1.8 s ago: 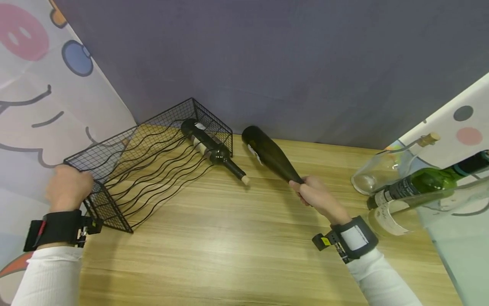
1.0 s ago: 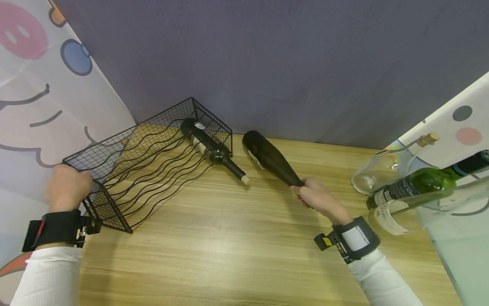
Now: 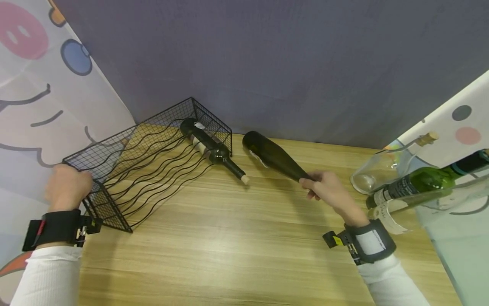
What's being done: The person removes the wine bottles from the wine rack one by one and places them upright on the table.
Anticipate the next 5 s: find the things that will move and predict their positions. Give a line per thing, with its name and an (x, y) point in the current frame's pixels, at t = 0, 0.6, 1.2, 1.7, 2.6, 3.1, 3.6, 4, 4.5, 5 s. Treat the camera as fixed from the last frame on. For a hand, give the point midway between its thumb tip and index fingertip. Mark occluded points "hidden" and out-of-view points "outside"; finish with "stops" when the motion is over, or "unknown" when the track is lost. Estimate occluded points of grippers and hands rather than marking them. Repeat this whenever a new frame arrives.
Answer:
tall tapered olive-green wine bottle: (275, 156) (287, 151) (293, 148) (298, 151) (293, 158) (286, 158) (286, 155) (287, 153) (292, 149) (294, 152)
right hand: (303, 183) (329, 161) (343, 144) (344, 144) (302, 158) (292, 167) (299, 155) (298, 142) (304, 125) (307, 122)

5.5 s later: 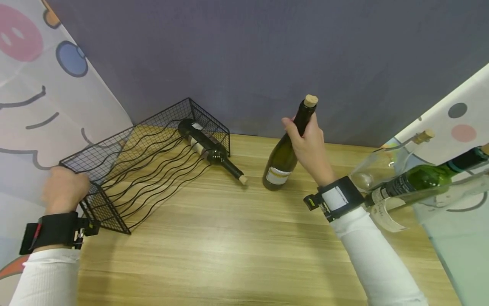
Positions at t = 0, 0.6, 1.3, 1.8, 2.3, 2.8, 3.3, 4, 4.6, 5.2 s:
tall tapered olive-green wine bottle: (286, 153) (285, 155) (287, 155) (293, 151) (303, 149) (312, 149) (324, 148) (340, 148) (351, 148) (360, 150)
right hand: (291, 117) (288, 124) (289, 123) (297, 120) (310, 118) (321, 117) (337, 115) (359, 116) (376, 115) (388, 115)

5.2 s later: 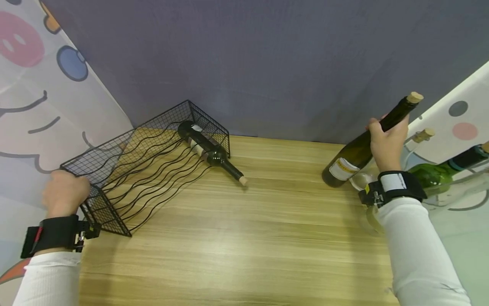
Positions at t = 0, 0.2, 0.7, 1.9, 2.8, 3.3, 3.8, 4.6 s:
right hand: (387, 114) (391, 113) (394, 112) (412, 98) (322, 92) (258, 127) (234, 153) (230, 170)

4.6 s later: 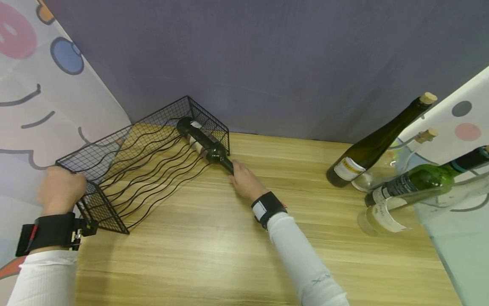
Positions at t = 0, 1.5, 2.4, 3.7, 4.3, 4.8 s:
dark wine bottle with cream and maroon label: (206, 144) (209, 148) (212, 150) (217, 155) (220, 157) (224, 159)
right hand: (229, 168) (236, 175) (234, 173) (237, 175) (242, 179) (245, 182)

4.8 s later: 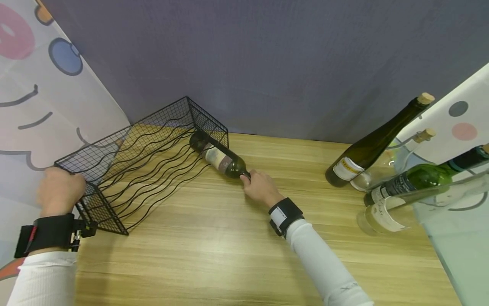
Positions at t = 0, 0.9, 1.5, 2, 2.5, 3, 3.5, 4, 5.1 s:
dark wine bottle with cream and maroon label: (223, 159) (227, 162) (230, 164) (237, 167) (245, 170) (248, 172) (254, 170) (261, 158) (279, 136)
right hand: (244, 182) (251, 185) (254, 186) (264, 188) (274, 189) (281, 190) (291, 188) (299, 180) (313, 165)

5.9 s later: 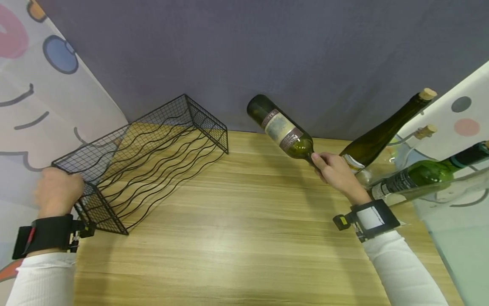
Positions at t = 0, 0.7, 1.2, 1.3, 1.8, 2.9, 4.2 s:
dark wine bottle with cream and maroon label: (287, 134) (284, 147) (282, 153) (282, 154) (281, 157) (281, 155) (286, 147)
right hand: (317, 163) (315, 172) (313, 176) (312, 176) (311, 177) (311, 167) (335, 131)

